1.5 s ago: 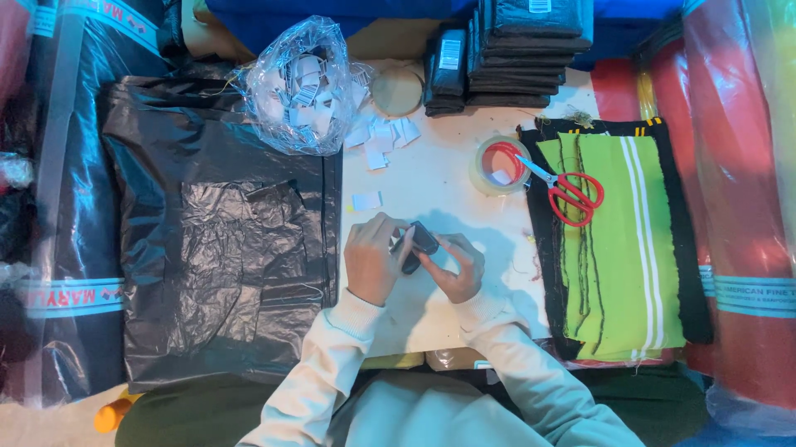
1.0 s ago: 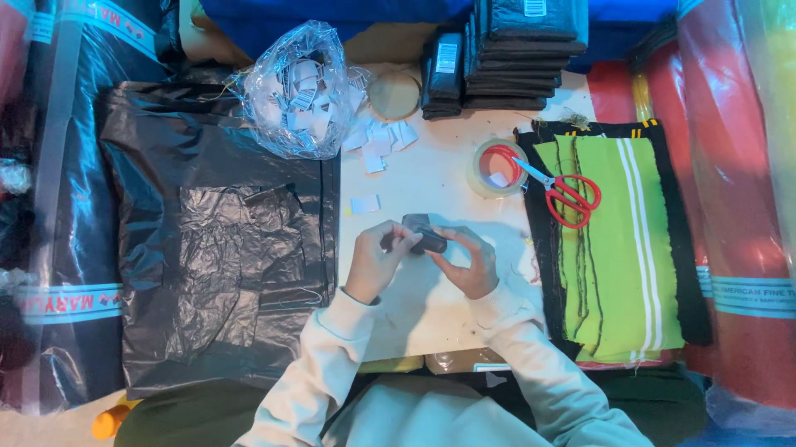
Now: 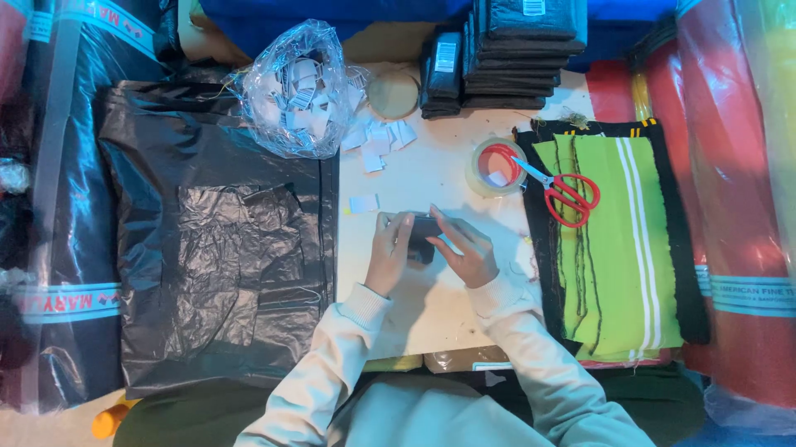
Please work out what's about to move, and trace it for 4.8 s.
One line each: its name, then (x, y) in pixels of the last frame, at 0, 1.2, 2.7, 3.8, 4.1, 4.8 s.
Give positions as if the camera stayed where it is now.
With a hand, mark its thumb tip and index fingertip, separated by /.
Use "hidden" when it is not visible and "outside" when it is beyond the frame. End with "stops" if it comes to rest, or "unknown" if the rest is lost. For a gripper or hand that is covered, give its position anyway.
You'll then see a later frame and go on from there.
small black plastic-wrapped packet: (420, 236) (421, 233) (425, 267) (423, 256) stops
left hand: (406, 217)/(417, 223) (406, 223)/(417, 217) (420, 239)/(418, 248) (422, 247)/(419, 241) (416, 247)/(416, 233) (411, 236)/(401, 234)
right hand: (428, 235)/(431, 215) (441, 217)/(425, 217) (430, 240)/(438, 244) (430, 246)/(427, 228) (431, 246)/(429, 222) (428, 235)/(425, 229)

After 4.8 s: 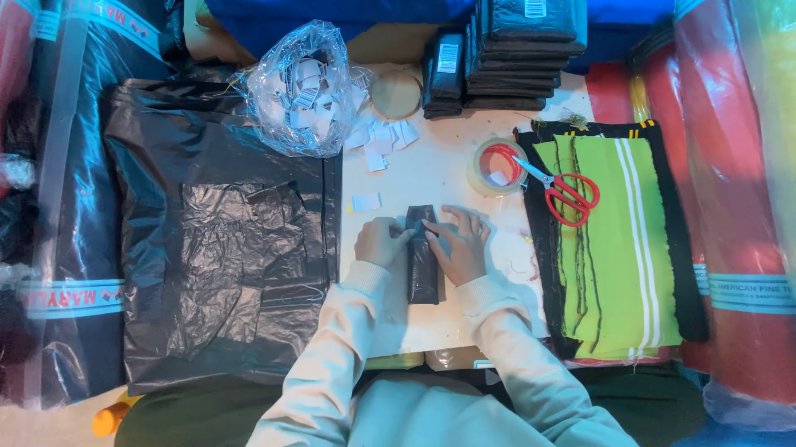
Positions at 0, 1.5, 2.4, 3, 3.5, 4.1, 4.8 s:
left hand: (412, 234)/(402, 232) (412, 232)/(410, 226) (412, 228)/(409, 219) (420, 231)/(417, 229) (425, 236)/(419, 231) (431, 238)/(421, 230) (441, 243)/(428, 242)
right hand: (430, 233)/(427, 227) (427, 221)/(431, 203) (423, 221)/(421, 217) (428, 210)/(431, 214) (430, 209)/(435, 216) (445, 233)/(434, 222) (440, 229)/(451, 213)

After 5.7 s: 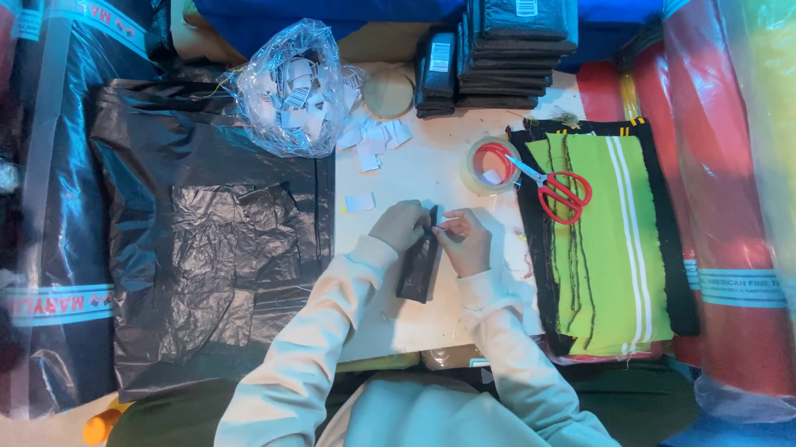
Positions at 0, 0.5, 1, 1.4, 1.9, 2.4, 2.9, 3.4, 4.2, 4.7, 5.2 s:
small black plastic-wrapped packet: (422, 257) (428, 250) (428, 250) (430, 250) (427, 249) (424, 246) (430, 210) (410, 212) (407, 204) stops
left hand: (423, 228)/(428, 224) (418, 221)/(419, 218) (419, 207)/(415, 208) (414, 214)/(411, 200) (419, 209)/(417, 199) (424, 200)/(420, 174) (432, 197)/(430, 182) (431, 242)/(429, 237) (425, 239)/(417, 235) (427, 240)/(418, 235) (431, 244)/(424, 236)
right hand: (434, 230)/(445, 217) (432, 216)/(438, 206) (429, 221)/(427, 215) (429, 225)/(423, 213) (435, 211)/(435, 193) (426, 214)/(427, 208) (435, 204)/(437, 204) (446, 238)/(446, 241) (432, 245)/(437, 246) stops

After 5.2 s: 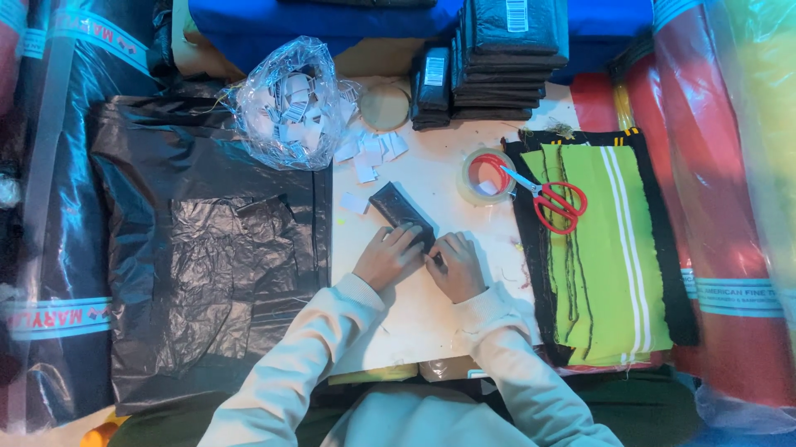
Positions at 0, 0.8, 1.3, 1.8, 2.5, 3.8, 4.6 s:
left hand: (427, 254)/(419, 246) (429, 263)/(421, 256) (426, 247)/(425, 246) (426, 243)/(429, 240) (423, 235)/(426, 233) stops
right hand: (423, 257)/(432, 257) (429, 255)/(434, 253) (431, 256)/(439, 256) (432, 253)/(442, 251) (430, 249)/(441, 242) (442, 237)/(450, 239) (440, 252)/(439, 249)

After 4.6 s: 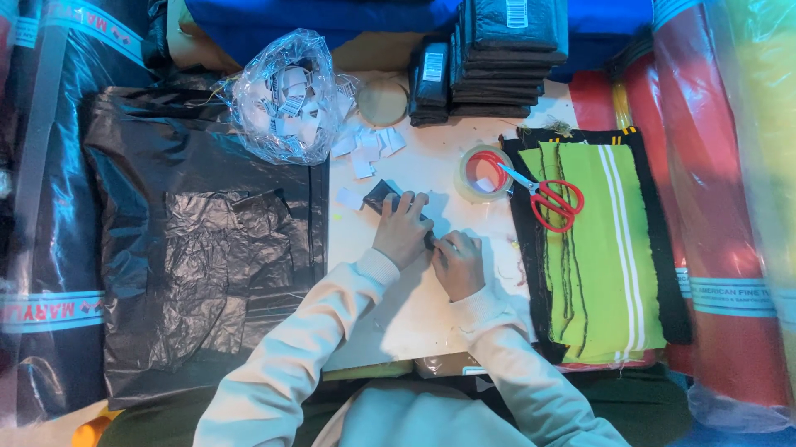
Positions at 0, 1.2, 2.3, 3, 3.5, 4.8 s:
left hand: (419, 237)/(425, 229) (421, 256)/(426, 247) (422, 260)/(425, 248) (429, 252)/(420, 256) (429, 258)/(424, 262) (423, 248)/(418, 251)
right hand: (437, 250)/(435, 247) (443, 255)/(437, 250) (430, 250)/(439, 249) (429, 246)/(432, 228) (435, 253)/(434, 240) (431, 254)/(432, 248)

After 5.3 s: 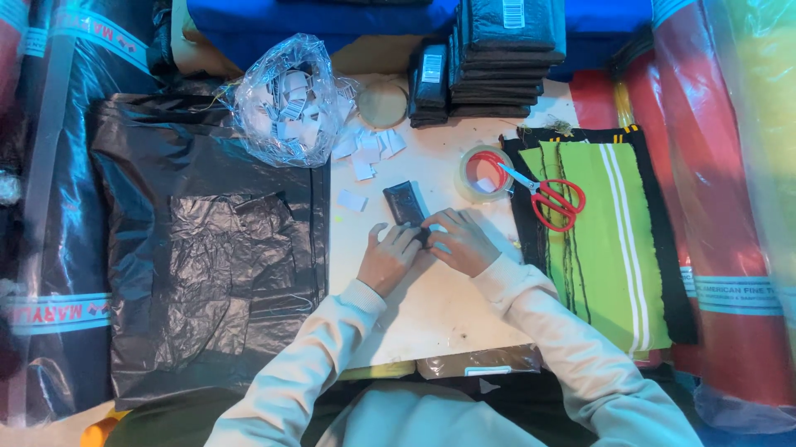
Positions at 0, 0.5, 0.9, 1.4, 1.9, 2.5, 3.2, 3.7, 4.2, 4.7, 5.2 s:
left hand: (419, 245)/(416, 245) (418, 239)/(412, 235) (420, 239)/(412, 237) (417, 240)/(408, 240) (409, 249)/(413, 239) (422, 253)/(422, 241) (416, 244)/(409, 245) (417, 241)/(409, 245) (407, 238)/(415, 225) (411, 239)/(405, 242) (408, 240)/(400, 243)
right hand: (430, 250)/(434, 245) (430, 245)/(431, 238) (426, 240)/(430, 235) (424, 239)/(429, 235) (424, 243)/(428, 237) (427, 246)/(430, 246) (423, 237)/(430, 238) (422, 237)/(427, 235) (420, 237)/(428, 235) (419, 240)/(424, 238) (418, 236)/(420, 229)

